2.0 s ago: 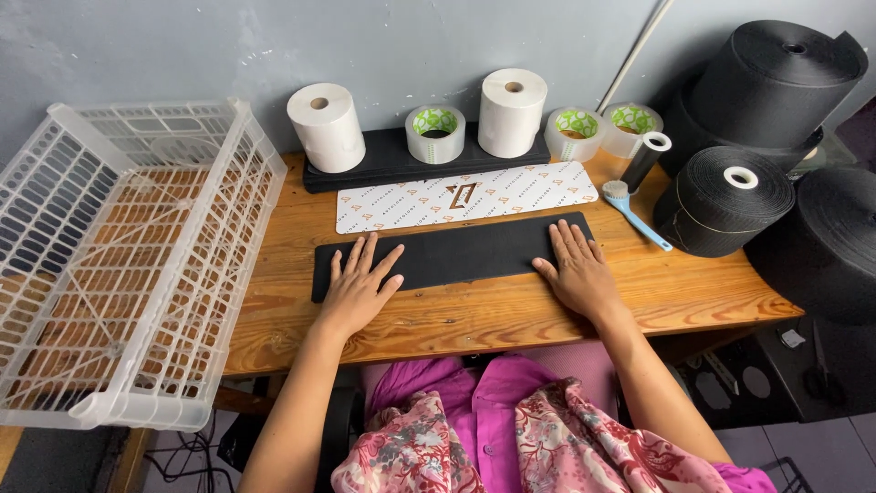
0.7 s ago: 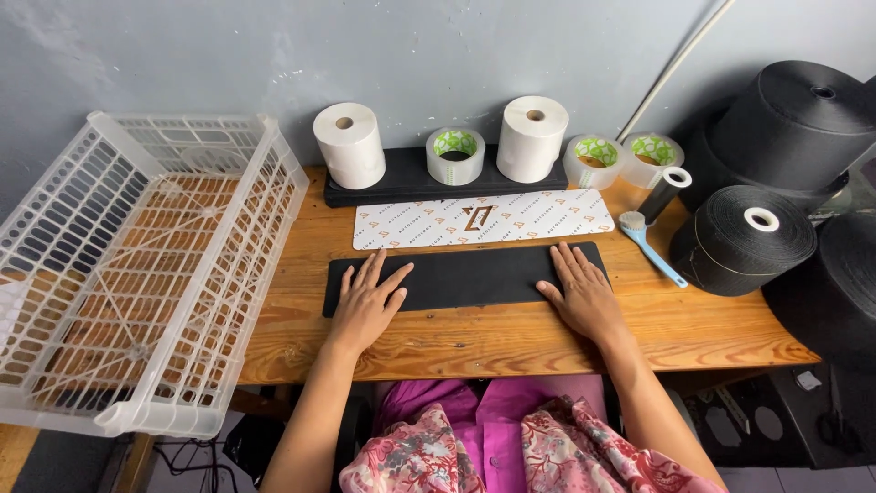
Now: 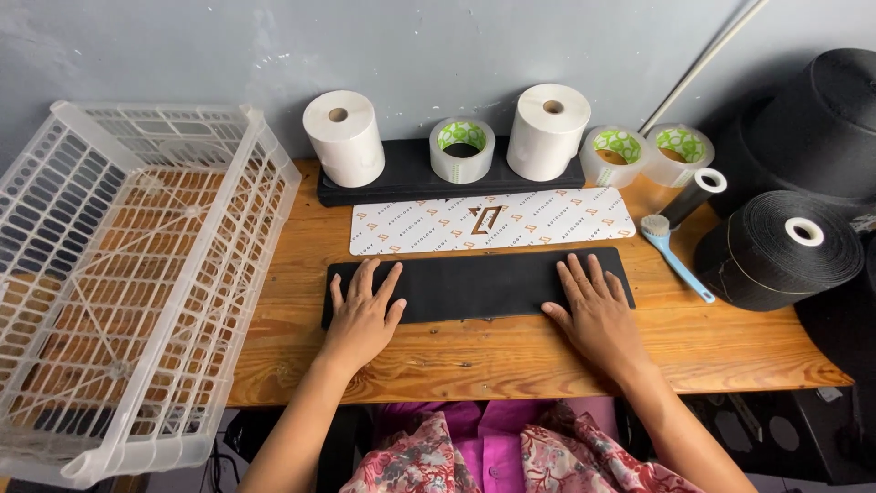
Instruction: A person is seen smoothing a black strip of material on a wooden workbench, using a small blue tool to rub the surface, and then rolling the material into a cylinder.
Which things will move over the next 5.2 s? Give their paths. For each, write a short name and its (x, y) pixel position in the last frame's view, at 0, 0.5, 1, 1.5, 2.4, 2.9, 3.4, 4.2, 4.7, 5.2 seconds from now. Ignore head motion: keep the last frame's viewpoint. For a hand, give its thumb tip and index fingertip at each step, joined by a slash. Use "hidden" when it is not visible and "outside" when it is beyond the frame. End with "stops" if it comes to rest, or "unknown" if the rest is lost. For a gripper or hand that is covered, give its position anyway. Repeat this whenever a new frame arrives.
black fabric strip: (478, 286) (489, 284) (493, 279) (494, 275) (478, 290) (486, 290) (493, 282) (466, 246) (470, 214) (474, 189)
left hand: (403, 301)/(399, 266) (413, 298)/(410, 260) (419, 299)/(412, 259) (398, 290)/(410, 257) (374, 277)/(363, 256) (379, 281)/(356, 256) (380, 286)/(359, 276) (318, 229)/(306, 210) (322, 201)/(316, 188) (487, 233)/(500, 162)
right hand: (543, 305)/(560, 266) (548, 310)/(551, 284) (535, 328)/(526, 280) (574, 306)/(571, 273) (557, 301)/(563, 292) (513, 318)/(510, 280) (542, 308)/(537, 270) (635, 243)/(638, 239) (619, 200)/(618, 194) (616, 169)/(616, 160)

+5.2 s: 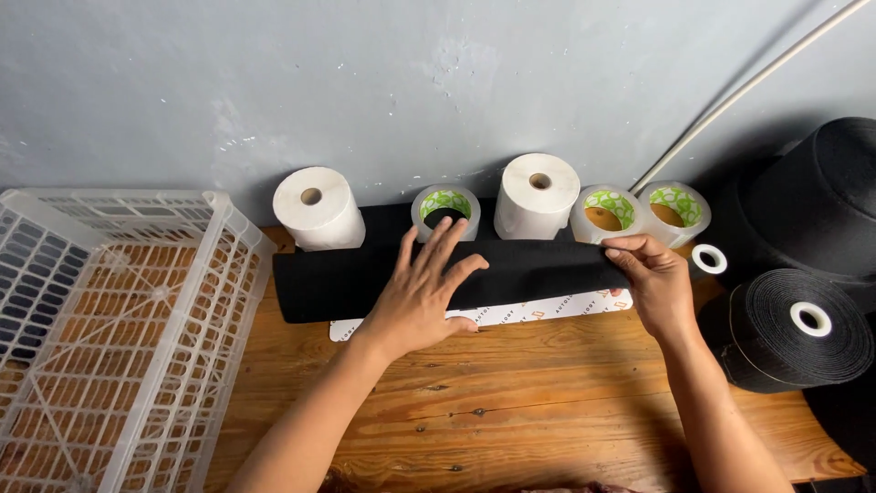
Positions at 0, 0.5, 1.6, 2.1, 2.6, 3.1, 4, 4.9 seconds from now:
black fabric strip: (458, 277) (424, 207) (418, 212) (421, 215) (440, 220) (432, 227) (429, 237) (427, 234)
clear tape roll with green core: (445, 210) (445, 210) (452, 237) (460, 336) (466, 342) stops
white label roll: (537, 197) (537, 197) (537, 197) (537, 197) (539, 213) (542, 205) (625, 164) (561, 188)
left hand: (473, 330)/(484, 262) (449, 221)/(451, 197) (458, 209)/(462, 205) (456, 207)/(464, 207) (461, 218)/(469, 208) (461, 235)/(473, 202) (463, 251)/(490, 219) (472, 248)/(489, 227)
right hand: (608, 250)/(607, 240) (617, 190)/(607, 175) (454, 264)/(451, 255) (500, 366)/(475, 350) (518, 234)/(558, 189) (514, 227)/(564, 191) (618, 178)/(686, 158) (539, 219)/(590, 183)

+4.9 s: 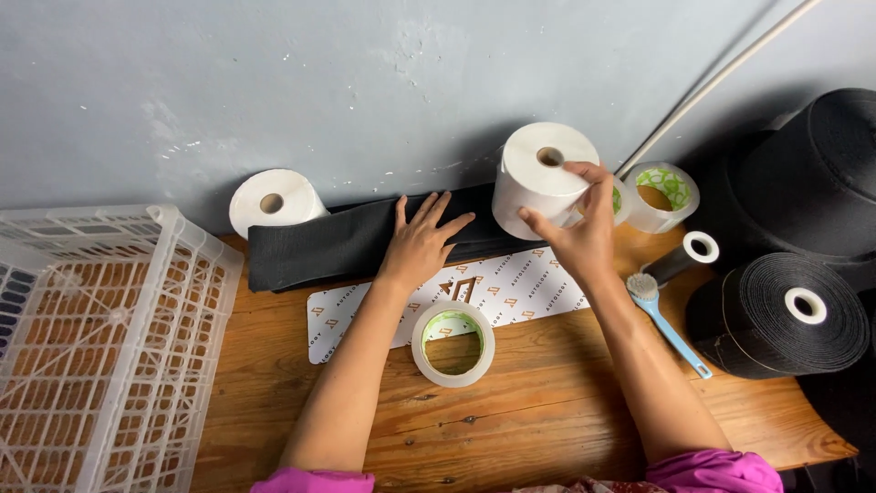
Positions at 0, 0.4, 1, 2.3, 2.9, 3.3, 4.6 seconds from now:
black fabric strip: (404, 230) (393, 229) (379, 215) (415, 224) (414, 230) (423, 226) (416, 229)
white label roll: (543, 179) (528, 187) stops
white label roll: (276, 204) (276, 204) (276, 204) (237, 211) (191, 197) (283, 216) (278, 222)
left hand: (452, 242)/(469, 219) (452, 242)/(470, 218) (360, 234)/(369, 228) (272, 234)/(149, 189) (252, 223)/(61, 195) (316, 234)/(224, 188) (274, 280)/(256, 241)
right hand: (521, 213)/(575, 171) (502, 217)/(551, 175) (453, 243)/(451, 203) (344, 254)/(343, 202) (339, 261)/(335, 216) (335, 272)/(351, 219) (309, 262)/(289, 201)

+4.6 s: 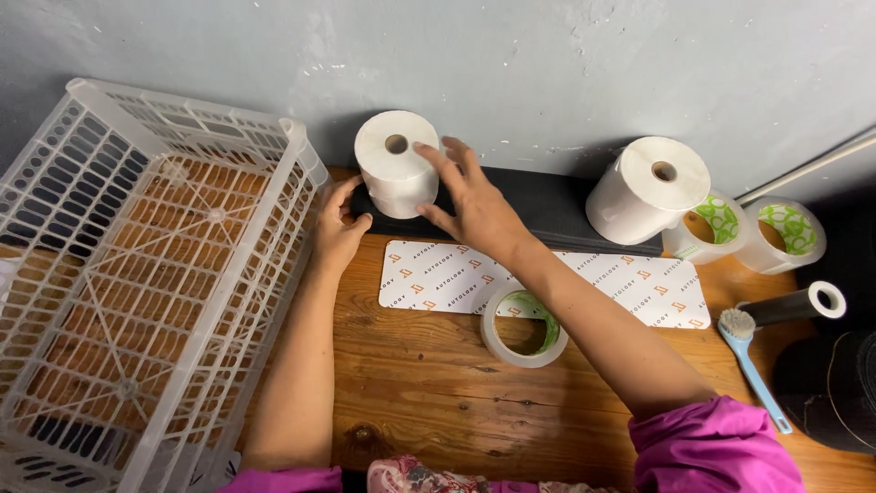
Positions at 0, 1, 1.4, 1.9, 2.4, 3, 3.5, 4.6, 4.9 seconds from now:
black fabric strip: (515, 204) (507, 203) (508, 203) (492, 204) (503, 202) (507, 232) stops
white label roll: (398, 163) (387, 158) (380, 158) (386, 162) stops
left hand: (369, 219)/(362, 177) (364, 202)/(356, 178) (356, 203)/(354, 183) (361, 209)/(333, 176) (481, 233)/(495, 200) (489, 229)/(495, 184) (480, 285)/(500, 276) (534, 376)/(533, 289) (538, 376)/(536, 289)
right hand: (420, 209)/(420, 144) (377, 196)/(395, 138) (374, 201)/(394, 144) (513, 234)/(501, 206) (519, 240)/(512, 200) (550, 264)/(539, 239) (645, 321)/(650, 318) (599, 324)/(601, 300) (553, 392)/(576, 330)

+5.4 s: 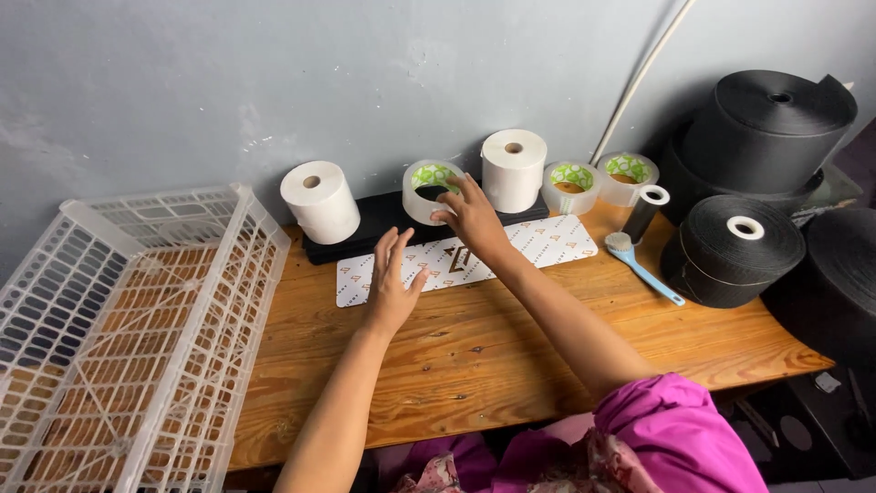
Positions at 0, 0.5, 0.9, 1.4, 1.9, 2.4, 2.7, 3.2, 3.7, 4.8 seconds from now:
large black webbing roll: (766, 130) (766, 130) (766, 130) (766, 130) (766, 130) (766, 130) (775, 125) (763, 121) (632, 116) (430, 340)
left hand: (428, 271)/(411, 229) (436, 279)/(436, 251) (458, 259)/(456, 238) (496, 271)/(505, 254) (494, 271)/(505, 257) (494, 269)/(502, 259) (493, 268)/(503, 258) (491, 265)/(499, 258) (464, 247)/(469, 237) (399, 318)/(409, 269)
right hand: (431, 216)/(442, 201) (426, 220)/(431, 193) (470, 258)/(459, 236) (687, 251)/(717, 218) (691, 264)/(744, 229) (744, 162)/(799, 121) (724, 150)/(787, 101) (721, 143)/(793, 99) (633, 213)/(681, 114) (512, 266)/(494, 248)

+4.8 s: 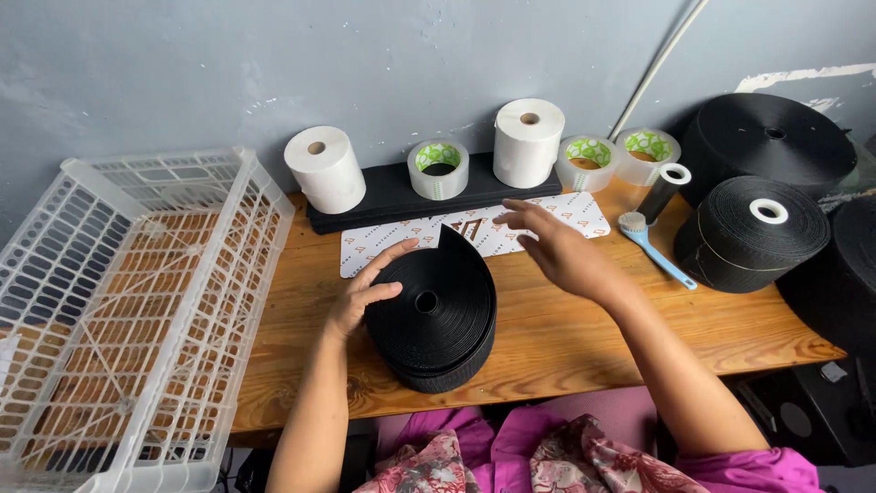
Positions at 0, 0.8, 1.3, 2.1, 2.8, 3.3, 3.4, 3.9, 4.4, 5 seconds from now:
large black webbing roll: (431, 312) (431, 308) (385, 302) (326, 309) (324, 304) (305, 306) (299, 304) (314, 300) stops
white printed template card: (472, 230) (472, 230) (472, 230) (472, 230) (472, 230) (472, 230) (472, 230) (472, 230) (468, 232) (450, 236)
left hand: (401, 288)/(413, 239) (471, 352)/(482, 293) (424, 351)/(436, 294) (408, 311)/(373, 265) (443, 285)/(435, 264) (370, 262)/(362, 265) (361, 255)/(350, 255) (487, 268)/(472, 247) (488, 261)/(487, 247) (482, 256)/(479, 244)
right hand: (519, 240)/(501, 220) (479, 249)/(448, 227) (464, 260)/(435, 232) (489, 264)/(494, 256) (494, 246)/(497, 240) (506, 239)/(509, 234) (511, 242)/(513, 235) (518, 238)/(520, 227) (578, 218)/(585, 197) (601, 209)/(608, 184)

